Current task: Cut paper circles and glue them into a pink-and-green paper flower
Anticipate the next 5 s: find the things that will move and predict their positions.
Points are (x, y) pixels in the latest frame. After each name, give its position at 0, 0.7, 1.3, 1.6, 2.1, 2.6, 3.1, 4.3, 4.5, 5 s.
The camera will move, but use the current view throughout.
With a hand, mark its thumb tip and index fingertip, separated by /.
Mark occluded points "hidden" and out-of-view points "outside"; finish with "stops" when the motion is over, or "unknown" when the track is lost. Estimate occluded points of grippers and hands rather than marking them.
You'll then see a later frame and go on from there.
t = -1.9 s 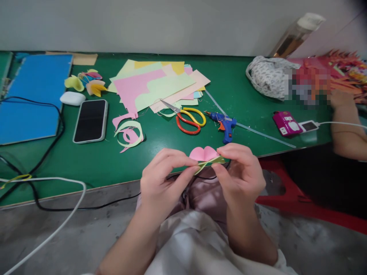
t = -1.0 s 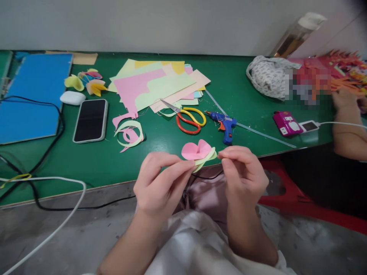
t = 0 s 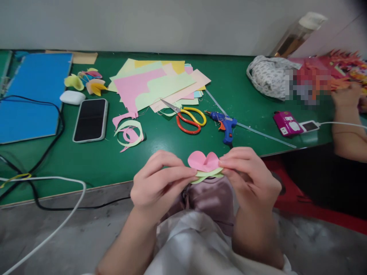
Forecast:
pink-and-green paper flower: (205, 166) (202, 171) (199, 166) (200, 165) (199, 161) (198, 150) (202, 152) stops
left hand: (192, 172)/(196, 173) (192, 173)/(198, 172) (195, 170)/(201, 167) (196, 170)/(202, 168) (192, 164)/(196, 162) (186, 153)/(185, 151) (190, 162)/(194, 160) (190, 162)/(197, 159) (191, 163)/(197, 160) (192, 165)/(200, 161)
right hand: (222, 166)/(218, 164) (209, 183)/(205, 174) (206, 169)/(201, 169) (209, 167)/(201, 168) (208, 166)/(207, 160) (206, 162)/(215, 144) (217, 158)/(219, 144) (214, 159)/(219, 147) (215, 158)/(216, 149) (216, 158)/(214, 150)

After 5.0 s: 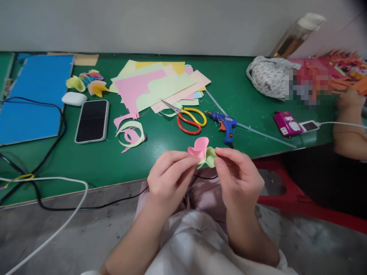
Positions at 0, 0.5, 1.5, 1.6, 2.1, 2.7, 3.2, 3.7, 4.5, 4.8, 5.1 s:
pink-and-green paper flower: (202, 153) (201, 154) (204, 156) (204, 156) (203, 156) (202, 156) (205, 156) (207, 156) (194, 154) (195, 157) (198, 161)
left hand: (193, 165)/(201, 161) (194, 166)/(202, 162) (192, 166)/(196, 164) (192, 167)/(197, 165) (192, 167)/(197, 163) (194, 169)/(201, 164) (191, 166)/(199, 162) (192, 166)/(196, 158) (190, 156)/(191, 145) (194, 159)/(192, 141) (197, 160)/(196, 143)
right hand: (217, 158)/(214, 150) (215, 161)/(211, 154) (220, 172)/(229, 156) (220, 173)/(227, 157) (216, 174)/(221, 160) (215, 173)/(216, 162) (219, 163)/(223, 149) (223, 154)/(222, 141) (191, 181)/(194, 154) (193, 178)/(196, 153) (192, 186)/(197, 156)

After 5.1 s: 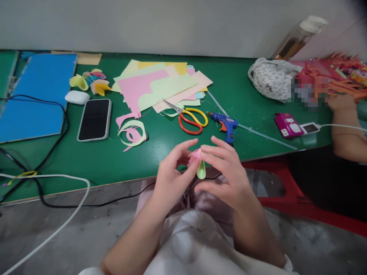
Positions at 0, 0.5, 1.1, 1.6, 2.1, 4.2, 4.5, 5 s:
pink-and-green paper flower: (200, 161) (201, 166) (209, 165) (205, 159) (210, 157) (206, 160) (204, 161) (205, 167)
left hand: (199, 159)/(198, 143) (202, 165)/(202, 162) (201, 169)/(208, 166) (200, 160)/(194, 141) (205, 162)/(201, 144) (196, 165)/(199, 163) (193, 165)/(196, 165) (189, 169)/(195, 171)
right hand: (194, 186)/(199, 155) (195, 181)/(199, 155) (199, 177)/(206, 152) (202, 173)/(218, 142) (209, 164)/(211, 151) unknown

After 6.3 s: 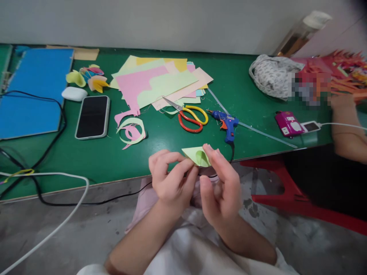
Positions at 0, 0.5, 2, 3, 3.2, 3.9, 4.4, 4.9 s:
pink-and-green paper flower: (198, 157) (196, 156) (199, 157) (203, 160) (204, 160) (205, 162) (200, 159) (196, 157)
right hand: (201, 179)/(215, 152) (203, 176)/(202, 154) (210, 166)/(207, 156) (216, 161)/(208, 152) (216, 161)/(208, 155) (214, 162)/(209, 158) (212, 168)/(205, 153) (207, 169)/(199, 153)

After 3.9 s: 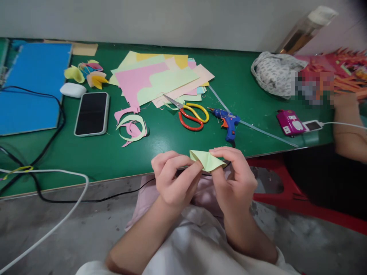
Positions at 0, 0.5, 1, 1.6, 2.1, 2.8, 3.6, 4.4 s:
pink-and-green paper flower: (206, 160) (201, 157) (197, 155) stops
left hand: (198, 163)/(202, 165) (194, 158)/(195, 162) (193, 157)/(194, 161) (189, 154)/(190, 156) stops
right hand: (215, 160)/(210, 156) (214, 167)/(207, 151) (208, 167)/(200, 151) (202, 177)/(207, 145) (197, 176)/(200, 148) (197, 174)/(196, 151) (198, 173)/(195, 153) (200, 173)/(198, 153)

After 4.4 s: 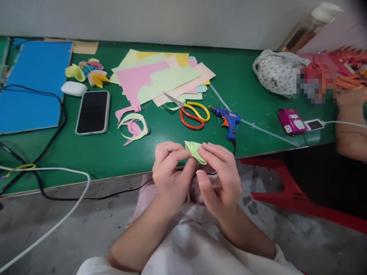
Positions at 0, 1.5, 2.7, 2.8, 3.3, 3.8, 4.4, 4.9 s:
pink-and-green paper flower: (196, 152) (204, 153) (205, 149) (205, 148) (208, 145) (207, 145) (209, 146) (209, 149)
left hand: (192, 153)/(193, 155) (195, 157)/(200, 155) (192, 152)/(198, 143) (191, 151)/(198, 142) (196, 154)/(204, 144) (192, 151)/(199, 140) (199, 156)/(207, 146) (199, 160)/(203, 140)
right hand: (201, 171)/(199, 152) (217, 155)/(212, 148) (210, 159)/(214, 150) (210, 158)/(213, 154) (212, 153)/(211, 151) (209, 154)/(210, 150) (212, 152)/(210, 151) (213, 154)/(210, 153)

